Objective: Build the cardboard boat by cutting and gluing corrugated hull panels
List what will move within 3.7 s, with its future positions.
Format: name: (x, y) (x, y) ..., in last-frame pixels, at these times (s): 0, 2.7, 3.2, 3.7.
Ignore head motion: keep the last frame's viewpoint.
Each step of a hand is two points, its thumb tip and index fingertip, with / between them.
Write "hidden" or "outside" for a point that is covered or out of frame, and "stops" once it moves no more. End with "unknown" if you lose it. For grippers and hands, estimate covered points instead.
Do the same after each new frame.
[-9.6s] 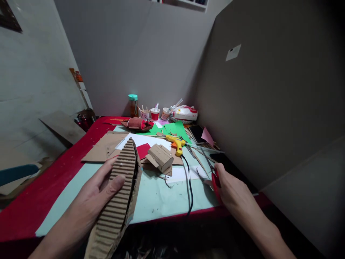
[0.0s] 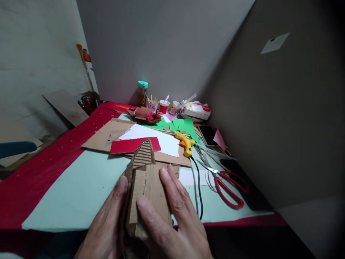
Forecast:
corrugated cardboard boat hull: (139, 164) hidden hidden (123, 179)
curved cardboard boat canopy: (148, 196) (133, 188) (150, 168) (165, 151)
right hand: (147, 222)/(138, 200) (114, 247)/(116, 170) (140, 229)/(158, 153) (155, 173)/(177, 118)

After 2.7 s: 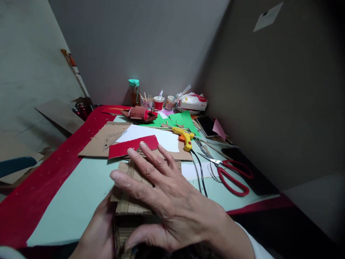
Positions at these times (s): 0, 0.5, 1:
curved cardboard boat canopy: (132, 193) (147, 170) (160, 150)
right hand: (118, 256)/(111, 177) (145, 233)/(153, 153) (153, 175)/(169, 114)

